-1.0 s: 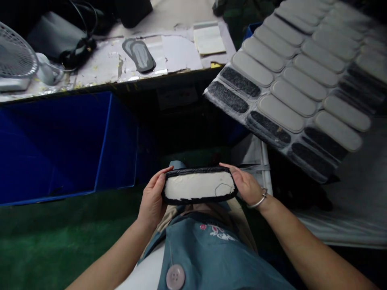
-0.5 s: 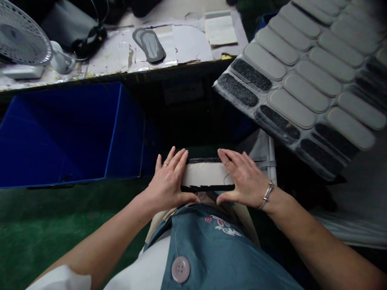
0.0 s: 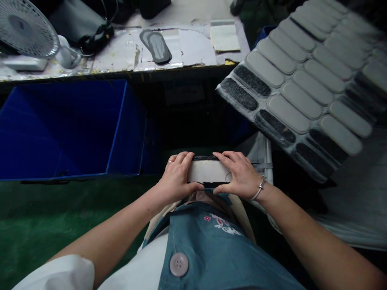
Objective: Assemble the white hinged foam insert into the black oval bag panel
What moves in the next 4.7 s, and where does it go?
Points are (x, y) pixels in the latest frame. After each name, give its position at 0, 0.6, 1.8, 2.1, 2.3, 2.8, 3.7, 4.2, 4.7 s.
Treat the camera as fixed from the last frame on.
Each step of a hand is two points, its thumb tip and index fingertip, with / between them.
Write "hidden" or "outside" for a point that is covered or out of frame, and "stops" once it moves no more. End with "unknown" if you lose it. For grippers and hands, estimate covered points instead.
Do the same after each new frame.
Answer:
left hand: (203, 186)/(197, 155) (195, 178)/(195, 155) (176, 185)/(172, 149) (169, 175)/(177, 160) (176, 171)/(179, 160) (181, 161)/(186, 155) (201, 189)/(191, 151) (199, 188)/(190, 155) (199, 186)/(189, 153)
right hand: (214, 191)/(214, 154) (217, 180)/(213, 153) (234, 178)/(238, 146) (248, 167)/(239, 151) (243, 166)/(239, 153) (242, 157)/(227, 154) (223, 190)/(237, 150) (224, 186)/(232, 154) (220, 176)/(222, 155)

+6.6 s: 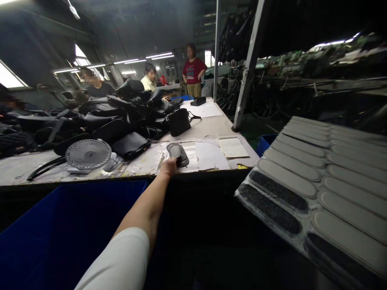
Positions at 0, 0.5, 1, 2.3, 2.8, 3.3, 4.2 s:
black oval fabric piece: (182, 195) outside hidden outside hidden hidden outside

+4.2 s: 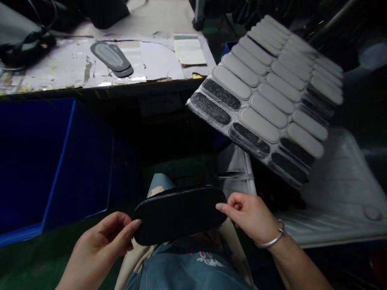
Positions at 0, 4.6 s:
black oval bag panel with white centre: (178, 190) (257, 251)
black oval fabric piece: (180, 216) outside
left hand: (140, 225)/(132, 231) outside/(260, 268)
right hand: (217, 204)/(230, 214) outside

